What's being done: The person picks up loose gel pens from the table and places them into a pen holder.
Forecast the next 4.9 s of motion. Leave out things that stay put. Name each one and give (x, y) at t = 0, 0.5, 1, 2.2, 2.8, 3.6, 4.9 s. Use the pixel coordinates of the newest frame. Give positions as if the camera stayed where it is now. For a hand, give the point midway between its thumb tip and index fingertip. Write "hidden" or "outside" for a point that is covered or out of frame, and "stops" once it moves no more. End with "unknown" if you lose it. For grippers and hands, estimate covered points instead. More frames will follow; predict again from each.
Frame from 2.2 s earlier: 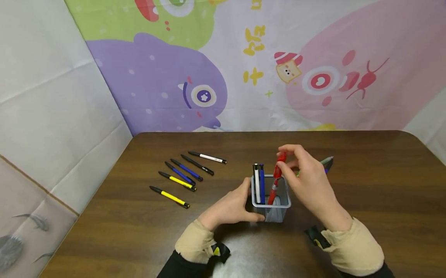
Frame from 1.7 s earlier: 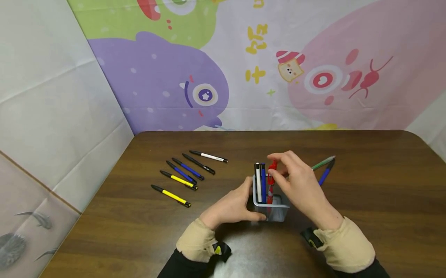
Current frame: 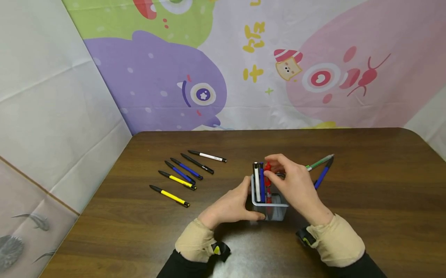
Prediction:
right hand: (261, 165) (260, 166) (260, 166) (292, 158) (299, 175) (302, 184) (302, 187)

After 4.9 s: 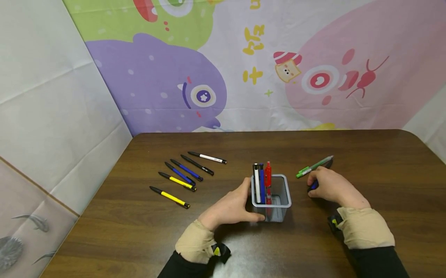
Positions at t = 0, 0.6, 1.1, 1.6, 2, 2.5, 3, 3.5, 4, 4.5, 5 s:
blue pen with black grip: (316, 181) (313, 178) (313, 177) (312, 176) (312, 175) (305, 167) (305, 158) (301, 161) (286, 176) (280, 187) (275, 188)
right hand: (302, 188) (297, 179) (296, 173) (296, 169) (297, 156) (298, 147) (309, 138) (305, 139) (285, 151) (275, 160) (272, 164)

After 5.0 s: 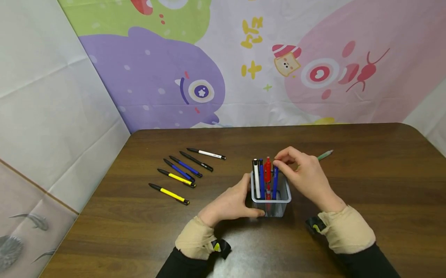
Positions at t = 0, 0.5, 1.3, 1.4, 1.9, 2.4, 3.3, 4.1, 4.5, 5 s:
green gel pen: (323, 156) (323, 156) (323, 156) (323, 156) (323, 156) (311, 162) (315, 163) (301, 152) (306, 154) (300, 149)
right hand: (271, 160) (270, 160) (281, 155) (281, 156) (290, 167) (297, 169) (299, 170) (298, 155) (297, 141) (301, 129)

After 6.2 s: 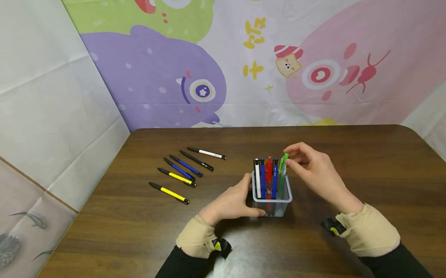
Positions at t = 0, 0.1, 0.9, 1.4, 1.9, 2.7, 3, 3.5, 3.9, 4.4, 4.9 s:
left hand: (258, 191) (258, 191) (258, 191) (259, 192) (258, 191) (255, 191) (229, 191) (191, 191) (185, 189) (186, 191) (191, 188)
right hand: (280, 156) (279, 158) (278, 163) (284, 167) (275, 187) stops

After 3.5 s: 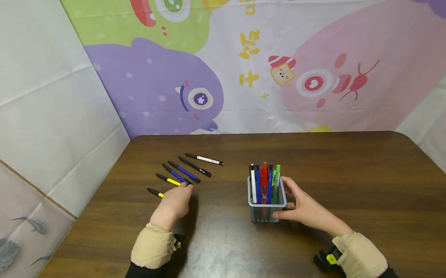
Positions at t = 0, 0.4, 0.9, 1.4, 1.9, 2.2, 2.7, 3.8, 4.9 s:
yellow pen with black grip: (161, 195) (162, 195) (161, 195) (169, 199) (183, 191) (193, 186) (211, 176) (252, 187) (257, 189)
left hand: (188, 196) (182, 194) (183, 196) (188, 193) (189, 181) (197, 177) (206, 158) (244, 165) (247, 168)

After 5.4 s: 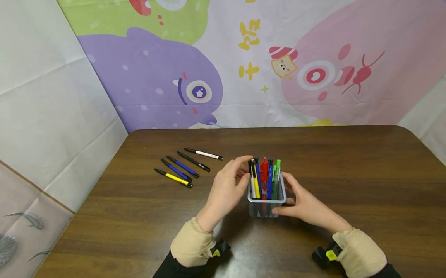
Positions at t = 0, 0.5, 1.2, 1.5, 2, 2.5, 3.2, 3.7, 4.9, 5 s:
yellow pen with black grip: (174, 178) (174, 178) (174, 178) (171, 177) (171, 176) (172, 177) hidden hidden (227, 166) (228, 165)
left hand: (247, 164) (224, 168) (195, 176) (193, 177) (193, 179) (194, 178) (200, 169) (217, 161) (208, 146) (209, 146)

